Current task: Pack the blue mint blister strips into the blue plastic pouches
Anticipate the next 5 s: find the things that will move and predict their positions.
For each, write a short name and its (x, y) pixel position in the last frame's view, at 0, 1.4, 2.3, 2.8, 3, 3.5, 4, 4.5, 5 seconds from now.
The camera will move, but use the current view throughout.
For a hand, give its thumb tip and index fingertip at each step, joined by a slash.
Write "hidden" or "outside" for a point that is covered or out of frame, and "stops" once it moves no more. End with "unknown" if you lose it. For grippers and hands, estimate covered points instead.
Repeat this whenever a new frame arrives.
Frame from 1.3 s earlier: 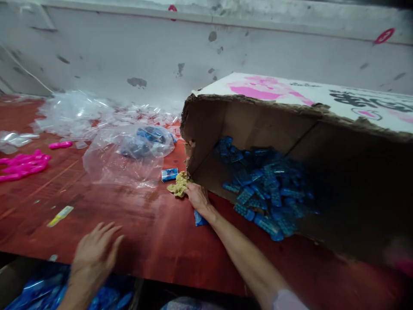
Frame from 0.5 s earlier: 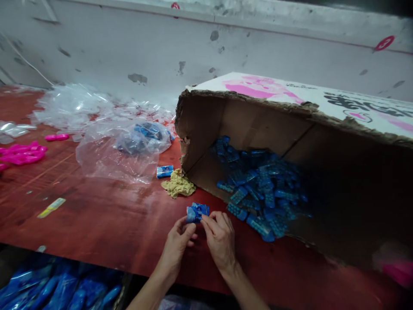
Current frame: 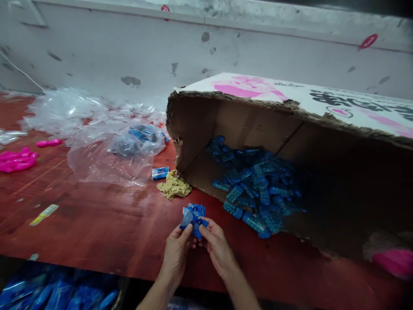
blue printed plastic pouch: (193, 223) (193, 229) (195, 230) (187, 232) (185, 231) (183, 231) (184, 232) (182, 232) (186, 232)
blue mint blister strip: (233, 209) (233, 209) (233, 209) (216, 218) (212, 221) (206, 236) (208, 236) (206, 235) (198, 241)
left hand: (194, 226)/(194, 226) (195, 230)/(194, 233) (196, 233)/(194, 235) (183, 233)/(184, 237) (182, 232)/(182, 236) (182, 230)/(182, 235) (183, 234)/(183, 236) (182, 234)/(183, 235) (187, 230)/(187, 233)
right hand: (199, 225)/(197, 221) (202, 221)/(203, 235) (205, 231)/(205, 212) (219, 224)/(216, 215) (213, 228)/(212, 219) (210, 244)/(206, 232) (211, 244)/(206, 232) (209, 244)/(206, 232) (199, 252)/(194, 236)

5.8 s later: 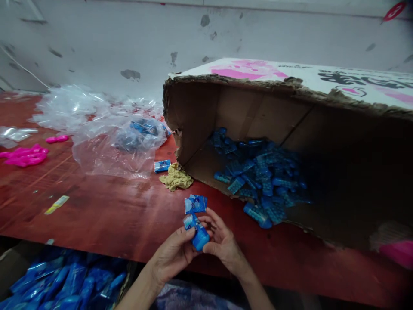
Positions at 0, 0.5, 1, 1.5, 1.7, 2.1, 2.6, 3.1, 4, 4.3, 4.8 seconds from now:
blue printed plastic pouch: (195, 230) (194, 231) (193, 229) (194, 229) (192, 227) (197, 228) (193, 229) (195, 234) (127, 207) (105, 207) (105, 207)
blue mint blister strip: (199, 238) (200, 237) (199, 234) (199, 233) (194, 228) (198, 228) (194, 230) (196, 235) (126, 207) hidden hidden
blue printed plastic pouch: hidden hidden hidden hidden hidden hidden hidden hidden (194, 205) (194, 207) (192, 213)
left hand: (196, 229)/(203, 222) (196, 227)/(201, 228) (197, 228)/(203, 229) (197, 227)/(206, 226) (196, 227)/(203, 227) (187, 220)/(187, 216) (193, 223)/(196, 226) (194, 228)/(201, 224) (133, 209)/(121, 204) (169, 221)/(168, 213) (192, 217)/(193, 216)
right hand: (205, 248)/(206, 210) (202, 244)/(205, 211) (204, 241)/(206, 211) (206, 238)/(206, 212) (204, 235)/(203, 216) (199, 241)/(202, 223) (196, 244)/(199, 225) (200, 252)/(203, 214) (202, 213)/(198, 200) (203, 207)/(199, 202) (200, 222)/(198, 211)

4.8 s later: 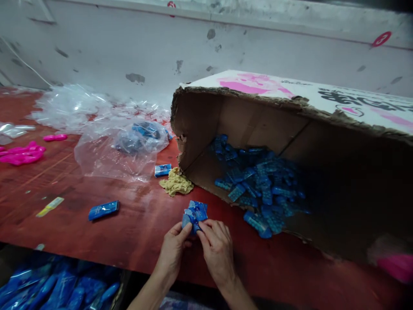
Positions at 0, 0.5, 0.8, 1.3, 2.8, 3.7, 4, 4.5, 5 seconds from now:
blue printed plastic pouch: (193, 220) (196, 226) (196, 221) (194, 221) (193, 228) (195, 234) (188, 233) (193, 234) (193, 238)
blue mint blister strip: (236, 193) (236, 193) (236, 193) (236, 193) (236, 193) (236, 193) (235, 194) (234, 204) (234, 204)
left hand: (193, 224)/(194, 224) (183, 208)/(181, 200) (180, 186)/(178, 182) (199, 226)/(197, 228) (192, 226)/(192, 236) (195, 233)/(194, 240) (187, 230)/(189, 237) (192, 229)/(192, 236) (198, 235)/(197, 237)
right hand: (202, 230)/(199, 219) (201, 223)/(200, 229) (205, 221)/(205, 229) (202, 222)/(201, 230) (213, 220)/(211, 207) (208, 232)/(202, 218) (238, 200)/(232, 190) (213, 215)/(212, 205) (202, 231)/(199, 218)

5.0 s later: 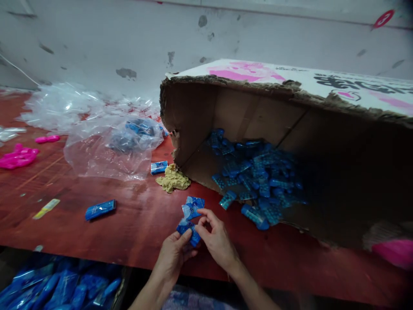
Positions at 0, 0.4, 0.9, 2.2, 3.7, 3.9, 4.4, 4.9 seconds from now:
blue printed plastic pouch: (189, 232) (189, 231) (184, 227) (184, 225) (185, 228) (186, 228) (192, 233) (193, 229)
blue mint blister strip: (228, 200) (228, 200) (221, 207) (199, 229) (193, 238) (193, 239) (196, 243) (198, 239)
left hand: (194, 230)/(194, 232) (192, 231)/(188, 235) (186, 228)/(189, 231) (186, 226)/(190, 229) (187, 226)/(190, 226) (186, 225)/(192, 224) (192, 233)/(197, 235) (195, 231)/(202, 229)
right hand: (198, 225)/(195, 213) (212, 216)/(210, 205) (221, 209)/(220, 206) (203, 234)/(198, 227) (198, 244)/(191, 226) (197, 244)/(200, 216) (203, 253)/(198, 215) (202, 245)/(200, 214)

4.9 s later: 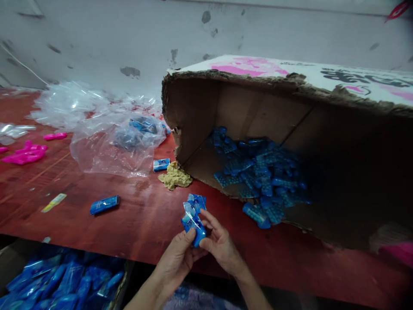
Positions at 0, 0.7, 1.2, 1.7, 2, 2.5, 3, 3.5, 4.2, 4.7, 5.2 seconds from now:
blue printed plastic pouch: (194, 226) (142, 215) (76, 234) stops
blue mint blister strip: (197, 235) (147, 217) hidden hidden hidden hidden hidden hidden hidden hidden hidden
blue printed plastic pouch: hidden (194, 207) (193, 206) (189, 207) (189, 208) (192, 207) (191, 208) (183, 218) (187, 216) (184, 217) (193, 216)
left hand: (195, 228)/(203, 226) (153, 218)/(154, 219) (170, 226)/(168, 216) (169, 203)/(169, 195) (174, 183)/(173, 177) (170, 195)/(171, 187) (191, 211)/(193, 214) (185, 217)/(184, 221) (190, 217)/(188, 220) (186, 215)/(184, 219) (195, 212)/(194, 217)
right hand: (203, 242)/(201, 211) (204, 220)/(199, 209) (198, 205)/(196, 205) (189, 201)/(190, 191) (179, 181)/(179, 180) (197, 205)/(194, 202) (197, 211)/(198, 196) (200, 196)/(196, 197) (196, 202)/(192, 207) (199, 203)/(199, 195) (199, 209)/(199, 218)

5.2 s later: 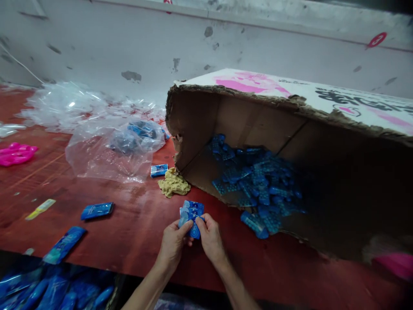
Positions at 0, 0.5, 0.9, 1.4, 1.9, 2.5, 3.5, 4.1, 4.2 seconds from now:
blue mint blister strip: (251, 221) (251, 221) (251, 221) (251, 221) (251, 221) (251, 221) (228, 225) (215, 224) (211, 227)
left hand: (193, 221)/(192, 227) (199, 225)/(200, 231) (194, 225)/(193, 233) (187, 225)/(187, 236) (188, 226)/(190, 237) (190, 226)/(190, 234) (183, 228)/(183, 233) stops
right hand: (197, 218)/(197, 227) (205, 219)/(207, 233) (219, 218)/(214, 219) (202, 231)/(202, 212) (201, 231)/(198, 216) (211, 230)/(207, 215) (227, 235)/(224, 217) (223, 219)/(220, 208) (222, 226)/(218, 212)

